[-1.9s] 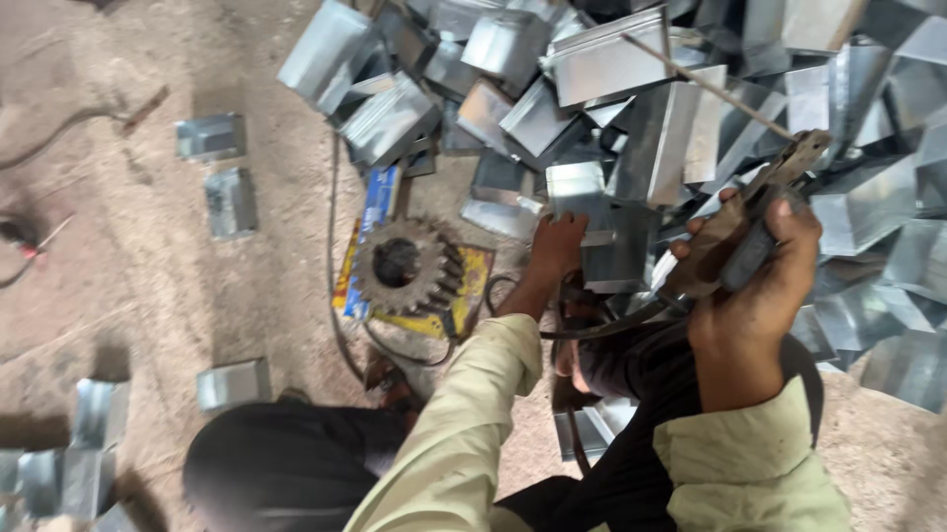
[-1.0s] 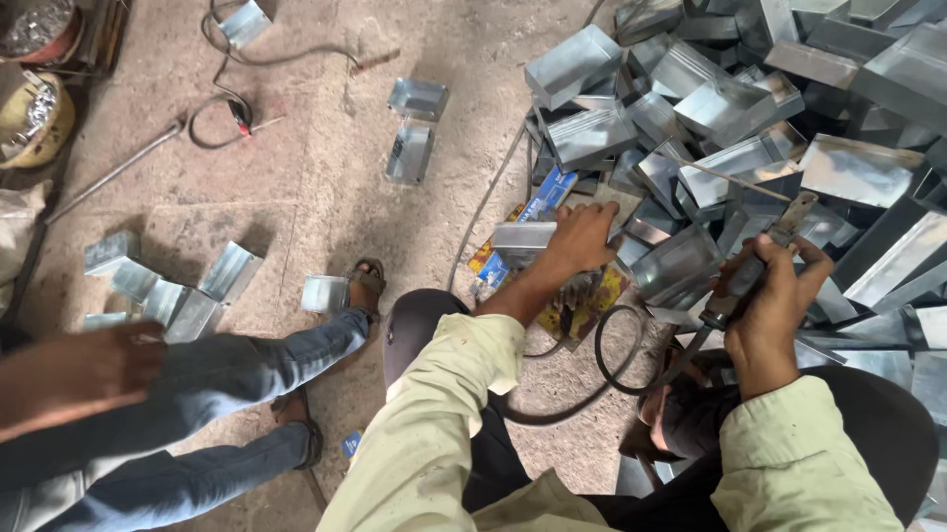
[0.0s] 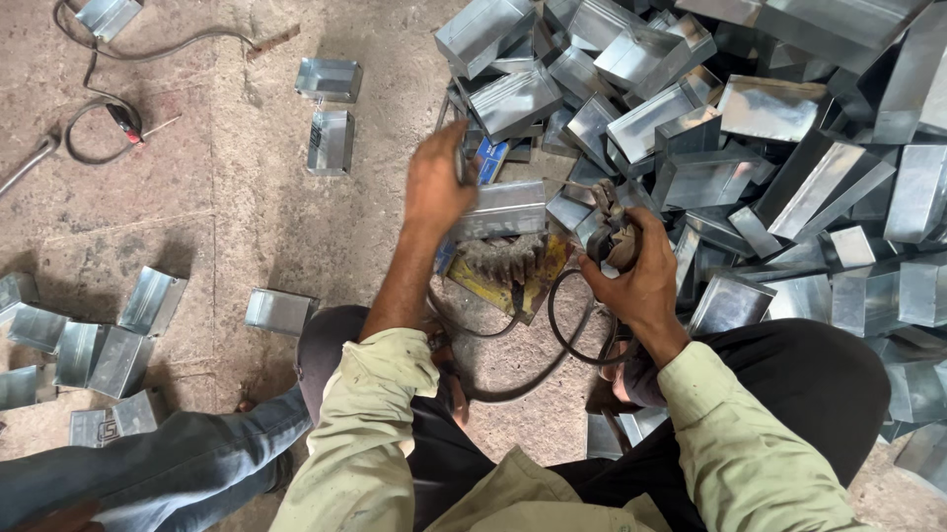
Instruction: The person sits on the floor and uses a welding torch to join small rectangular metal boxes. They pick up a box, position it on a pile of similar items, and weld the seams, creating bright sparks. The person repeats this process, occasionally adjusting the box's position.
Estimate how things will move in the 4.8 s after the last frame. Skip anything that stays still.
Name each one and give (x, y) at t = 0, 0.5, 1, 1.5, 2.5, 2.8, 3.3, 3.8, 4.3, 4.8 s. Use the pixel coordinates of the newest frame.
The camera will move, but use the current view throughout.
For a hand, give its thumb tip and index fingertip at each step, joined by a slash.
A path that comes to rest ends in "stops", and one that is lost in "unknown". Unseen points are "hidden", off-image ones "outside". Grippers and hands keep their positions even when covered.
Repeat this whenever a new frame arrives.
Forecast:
welding electrode holder: (617, 233) (616, 215) (616, 217) (605, 228) (619, 231) (629, 236) (602, 246) (580, 251) stops
rectangular sheet metal box: (502, 210) (502, 210) (502, 210) (502, 210) (504, 204) (496, 158) (461, 207) (470, 202) stops
left hand: (474, 165)/(462, 121) (410, 113)/(395, 85) (410, 116)/(397, 90) (411, 134)/(401, 112) (502, 229)/(486, 156) (503, 192)/(476, 162) (461, 196)/(449, 195) (468, 200)/(474, 205) stops
right hand: (583, 256)/(629, 208) (579, 238)/(631, 187) (583, 243)/(630, 194) (575, 258)/(618, 209) (584, 256)/(637, 209) (591, 261)/(648, 213) (574, 277)/(618, 225) (554, 275)/(588, 222) stops

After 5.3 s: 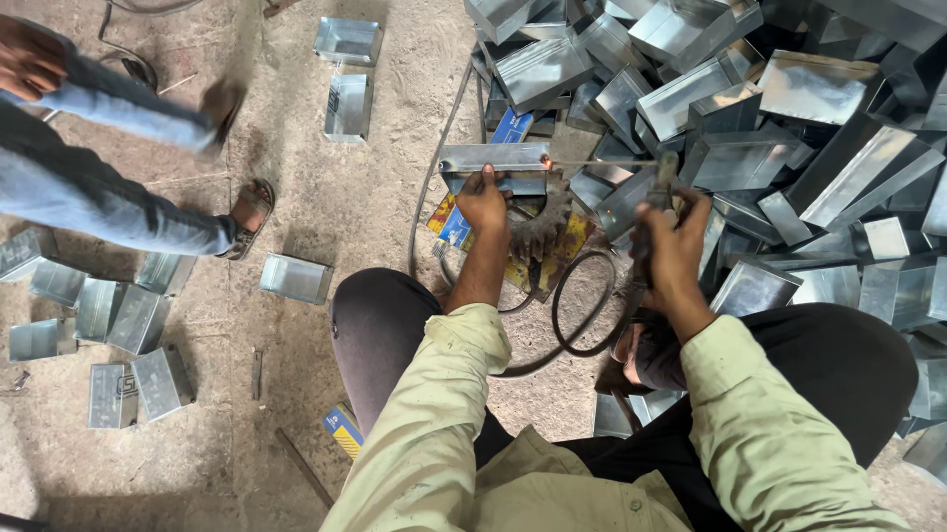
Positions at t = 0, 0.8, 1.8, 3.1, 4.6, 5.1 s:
welding electrode holder: (656, 214) (681, 192) (613, 215) (618, 218) stops
right hand: (645, 204)/(674, 188) (659, 194)/(696, 175) (593, 239)/(626, 186) (597, 236)/(633, 189) stops

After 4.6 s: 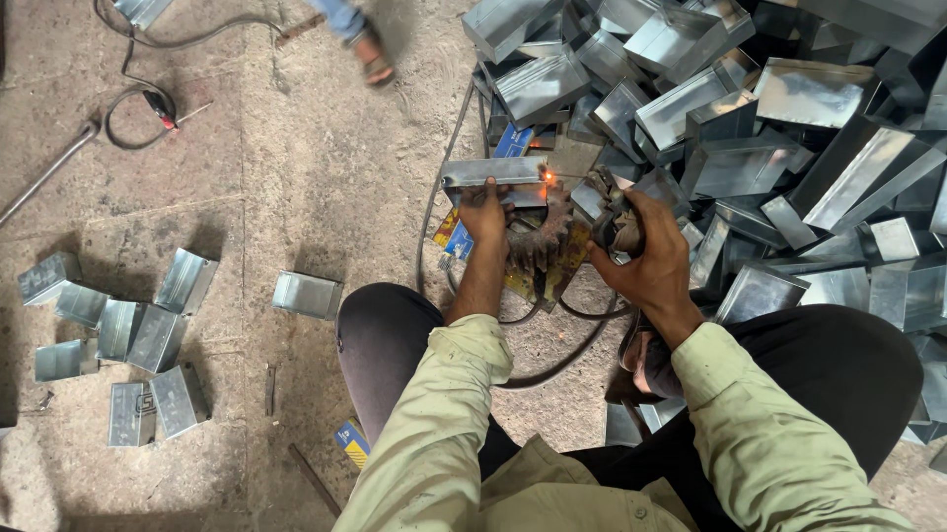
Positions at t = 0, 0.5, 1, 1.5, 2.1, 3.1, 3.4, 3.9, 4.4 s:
welding electrode holder: (617, 219) (618, 222) (651, 204) (655, 209) (648, 209) (629, 211) (634, 210) (626, 213) (627, 217)
rectangular sheet metal box: (496, 180) (498, 181) (499, 179) (508, 204) (528, 192) (514, 200) stops
left hand: (492, 178)/(489, 187) (492, 178)/(488, 178) (496, 180)/(494, 181) (520, 197)/(512, 192) (507, 206)/(518, 176) (470, 144)/(467, 122) (466, 142)/(462, 118) (464, 127)/(463, 112) (464, 125)/(465, 112)
right hand: (593, 244)/(629, 191) (594, 244)/(628, 194) (618, 227)/(671, 178) (621, 230)/(671, 179) (617, 231)/(668, 181) (603, 233)/(644, 183) (601, 232)/(648, 183) (600, 237)/(640, 188) (605, 241)/(637, 193)

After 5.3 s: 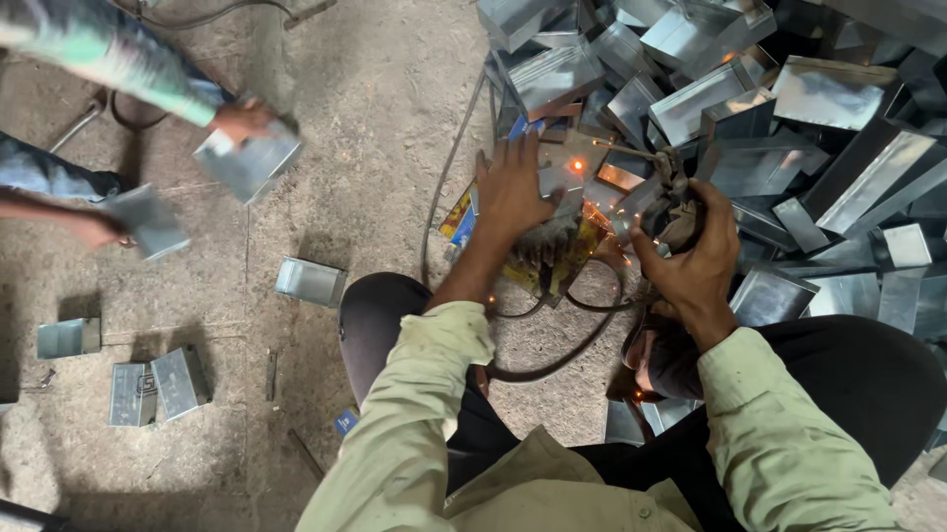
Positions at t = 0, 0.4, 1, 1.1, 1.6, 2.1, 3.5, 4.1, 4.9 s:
welding electrode holder: (672, 210) (675, 215) (649, 218) (644, 219) (631, 218) (632, 215) (680, 200) (682, 196) (686, 203)
rectangular sheet metal box: (545, 189) (516, 128) (507, 163) (508, 165) (510, 164) (509, 161) (497, 178) (489, 197) (462, 130)
left hand: (556, 193)/(529, 128) (518, 168)/(501, 146) (505, 164)/(502, 168) (506, 163)/(504, 171) (509, 164)/(512, 174) (504, 163)/(510, 169) (491, 162)/(489, 164) (487, 178)/(476, 176) (450, 76)/(439, 79)
right hand: (636, 229)/(692, 181) (637, 234)/(697, 184) (621, 241)/(669, 189) (614, 244)/(661, 191) (606, 243)/(644, 189) (606, 240)/(646, 189) (643, 220)/(702, 173) (647, 214)/(706, 167) (648, 223)/(705, 173)

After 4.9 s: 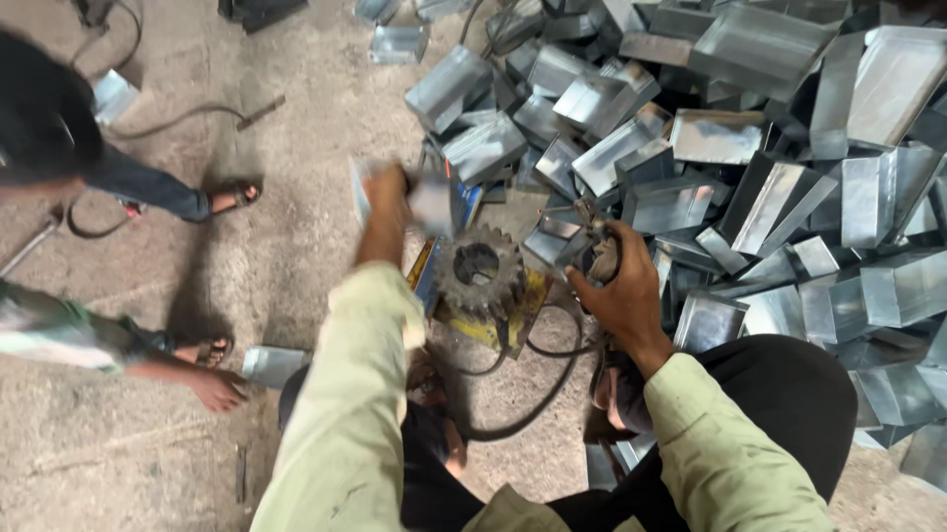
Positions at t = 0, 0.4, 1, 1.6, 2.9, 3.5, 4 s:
welding electrode holder: (598, 248) (615, 237) (700, 222) (702, 220) (715, 210) (682, 223) (603, 247)
rectangular sheet metal box: (565, 236) (565, 236) (596, 248) (609, 266) (602, 254) (547, 206) (485, 263)
right hand: (570, 269)/(608, 221) (582, 255)/(628, 213) (655, 233)/(723, 202) (658, 230)/(725, 204) (665, 221)/(747, 186) (683, 211)/(699, 190) (578, 258)/(601, 240)

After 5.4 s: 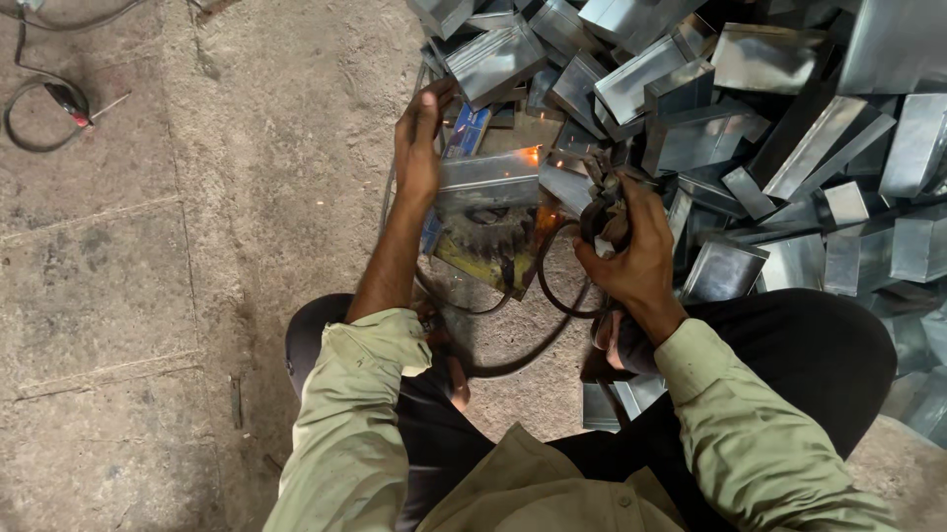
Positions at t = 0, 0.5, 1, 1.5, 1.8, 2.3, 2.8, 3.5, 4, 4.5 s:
welding electrode holder: (604, 207) (603, 210) (603, 211) (629, 195) (624, 201) (614, 210) (606, 217) (608, 220) (608, 217) (627, 207)
rectangular sheet metal box: (490, 179) (490, 179) (490, 179) (490, 179) (507, 176) (486, 175) (484, 168) (483, 169) (483, 185) (483, 200)
left hand: (427, 97)/(448, 82) (428, 101)/(449, 87) (430, 97)/(451, 84) (441, 114)/(415, 75) (497, 198)/(485, 153) (474, 167)/(462, 167) (473, 166)/(477, 176) (476, 166)/(482, 175) (474, 164)/(480, 172) (480, 170)/(482, 172)
right hand: (579, 238)/(619, 172) (579, 241)/(617, 173) (582, 240)/(614, 175) (592, 224)/(651, 162) (594, 230)/(642, 167) (587, 240)/(628, 177) (590, 256)/(620, 197) (589, 251)/(619, 196) (588, 251)/(618, 199) (599, 241)/(641, 182)

